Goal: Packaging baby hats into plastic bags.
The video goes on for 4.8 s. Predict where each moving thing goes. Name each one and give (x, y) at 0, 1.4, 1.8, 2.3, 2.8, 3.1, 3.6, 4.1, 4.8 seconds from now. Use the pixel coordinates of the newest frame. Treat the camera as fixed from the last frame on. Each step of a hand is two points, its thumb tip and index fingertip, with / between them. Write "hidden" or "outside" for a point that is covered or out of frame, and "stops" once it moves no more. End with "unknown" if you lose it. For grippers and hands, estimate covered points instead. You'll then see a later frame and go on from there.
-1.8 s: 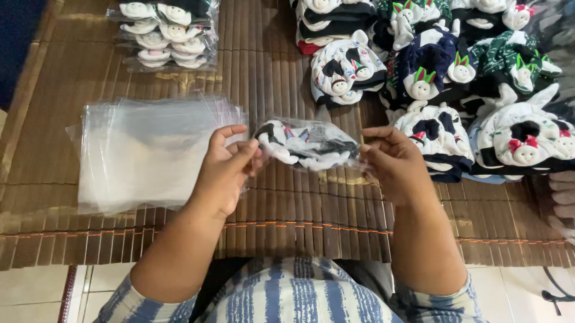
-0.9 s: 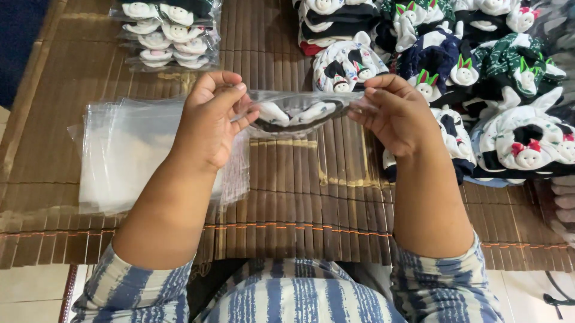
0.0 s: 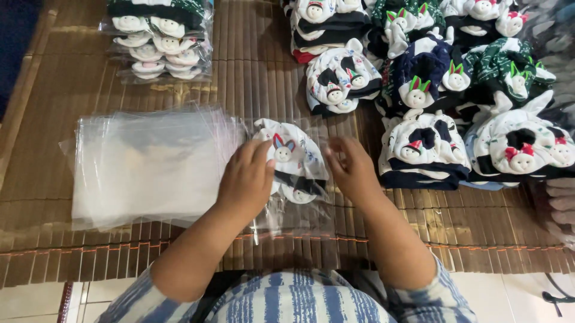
bagged white bunny hat set: (289, 166) (288, 168) (289, 169) (286, 169) (286, 167) (287, 167) (287, 167) (286, 165) (282, 150)
left hand: (272, 162)/(271, 142) (287, 166)/(278, 134) (286, 167)/(278, 136) (286, 170)/(273, 133) (280, 160)/(268, 129) (236, 170)/(229, 158) (242, 191)/(232, 168) (245, 183)/(233, 161) (242, 175)/(233, 155)
right hand: (324, 151)/(328, 142) (289, 162)/(287, 136) (288, 162)/(285, 137) (290, 165)/(288, 138) (300, 157)/(305, 125) (346, 167)/(345, 164) (333, 193)/(333, 193) (329, 188)/(329, 188) (322, 178)/(323, 176)

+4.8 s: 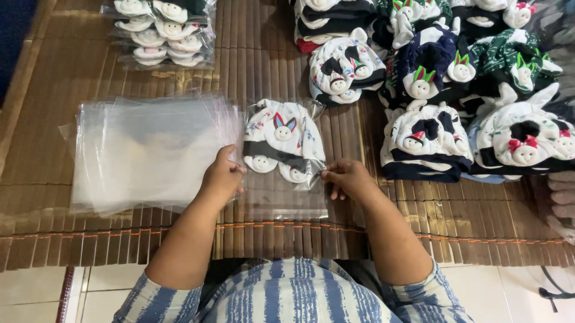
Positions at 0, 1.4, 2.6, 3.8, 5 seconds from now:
bagged white bunny hat set: (283, 145) (289, 146) (288, 154) (289, 152) (289, 157)
left hand: (242, 170)/(233, 149) (238, 172)/(232, 144) (242, 201)/(251, 184) (254, 184)/(243, 185) (289, 148)/(282, 119)
right hand: (324, 175)/(324, 173) (339, 168)/(337, 166) (336, 183)/(337, 185) (326, 176)/(343, 159) (289, 149)/(290, 123)

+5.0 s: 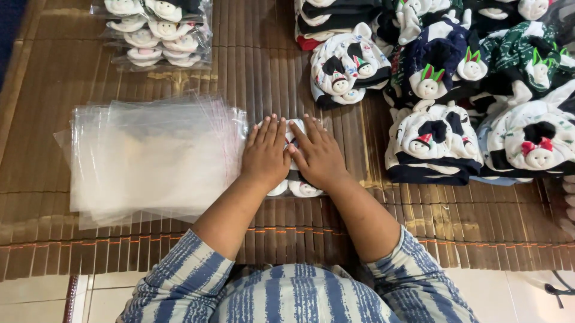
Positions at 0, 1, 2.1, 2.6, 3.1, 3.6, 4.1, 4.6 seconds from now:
bagged white bunny hat set: (290, 157) (288, 157) (288, 156) (290, 158) (289, 160) (288, 168) (282, 171) (284, 173)
left hand: (290, 148)/(283, 119) (287, 148)/(282, 120) (286, 150)/(281, 121) (285, 148)/(282, 123) (285, 151)/(279, 122) (286, 166)/(278, 135) (254, 161)/(241, 137) (238, 173)/(215, 150)
right hand: (290, 150)/(291, 123) (288, 150)/(290, 125) (287, 150)/(288, 126) (284, 173)/(288, 132) (280, 188)/(285, 136) (276, 204)/(283, 155) (276, 233)/(270, 181) (285, 219)/(276, 185)

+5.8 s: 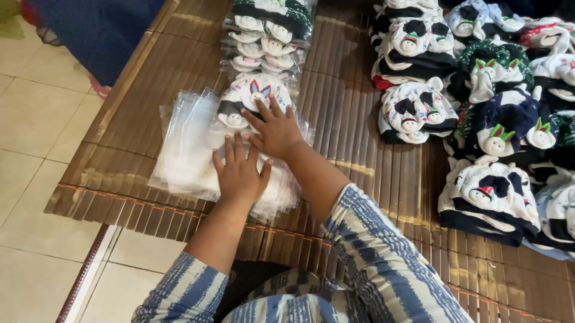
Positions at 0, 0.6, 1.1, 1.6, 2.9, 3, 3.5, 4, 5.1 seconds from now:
white bear-eared baby hat: (416, 100) (416, 100) (407, 105) (403, 106) (355, 169) (353, 169) (348, 172) (352, 176) (361, 173)
white baby bootie with black cuff: (404, 116) (404, 116) (404, 116) (397, 116) (342, 188) (341, 188) (333, 182) (298, 166) (294, 170)
white baby bootie with black cuff: (432, 108) (432, 108) (428, 102) (419, 96) (374, 182) (373, 181) (365, 182) (413, 182) (425, 193)
left hand: (270, 163)/(253, 144) (269, 162)/(254, 141) (265, 162)/(251, 139) (266, 162)/(254, 139) (236, 160)/(246, 149) (266, 169)/(273, 152) (329, 196)/(343, 173) (294, 185)/(302, 160) (351, 183)/(351, 183)
right hand: (246, 137)/(243, 113) (257, 124)/(259, 99) (411, 103)/(445, 94) (402, 106)/(424, 100) (366, 199)/(385, 170) (359, 204)/(365, 175) (359, 200)/(358, 181) (408, 197)/(421, 179) (432, 202)/(434, 191)

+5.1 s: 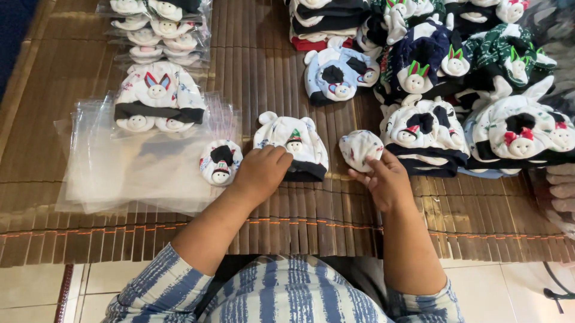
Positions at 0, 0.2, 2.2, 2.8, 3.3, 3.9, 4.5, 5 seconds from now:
white bear-eared baby hat: (293, 146) (296, 145) (299, 147) (313, 132) (301, 141) (298, 137) (293, 139) (292, 141)
white baby bootie with black cuff: (221, 162) (221, 162) (223, 165) (277, 133) (293, 163) (285, 170) (284, 172) (282, 174)
white baby bootie with black cuff: (361, 150) (362, 139) (318, 174) (318, 174) (318, 174) (318, 174) (318, 174) (306, 174)
left hand: (286, 159)/(286, 160) (292, 148)/(291, 144) (291, 160)/(258, 159) (287, 172)/(287, 166) (281, 161)/(278, 154) (277, 157)/(279, 155) (266, 166)/(270, 163) (277, 184)/(282, 172)
right hand: (368, 157)/(370, 145) (354, 158)/(360, 145) (206, 184)/(204, 165) (289, 137)/(283, 127) (295, 189)/(286, 173) (288, 178)/(287, 160) (279, 186)/(274, 171) (314, 183)/(310, 173)

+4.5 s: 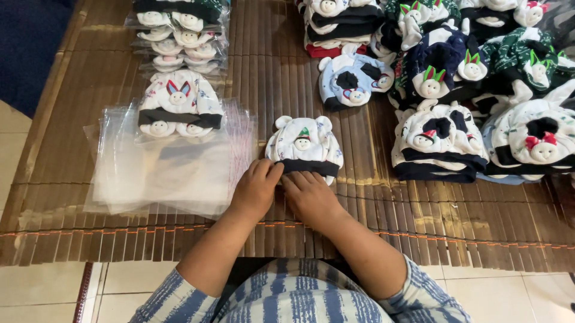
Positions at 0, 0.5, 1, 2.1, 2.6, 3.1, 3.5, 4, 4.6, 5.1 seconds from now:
white bear-eared baby hat: (304, 146) (303, 147) (303, 150) (301, 151) (302, 151) (302, 153) (302, 152) (302, 153) (303, 156) (303, 159)
white baby bootie with black cuff: (294, 179) (292, 180) (293, 185) (287, 190) stops
white baby bootie with black cuff: (328, 179) (316, 181) (319, 183) (316, 189) stops
left hand: (277, 173)/(281, 169) (287, 190)/(293, 179) (288, 190)/(292, 175) (273, 115)/(271, 114) (280, 114)/(281, 126) (285, 127)/(280, 117) (289, 138)/(283, 116) (303, 162)/(300, 132) (280, 164)/(264, 152) (294, 166)/(267, 162)
right hand: (289, 192)/(284, 178) (325, 190)/(321, 180) (327, 180)/(330, 166) (328, 117)/(333, 114) (327, 124)/(328, 123) (323, 122)/(321, 117) (322, 137)/(316, 123) (309, 157)/(305, 135) (329, 159)/(337, 144) (315, 165)/(335, 166)

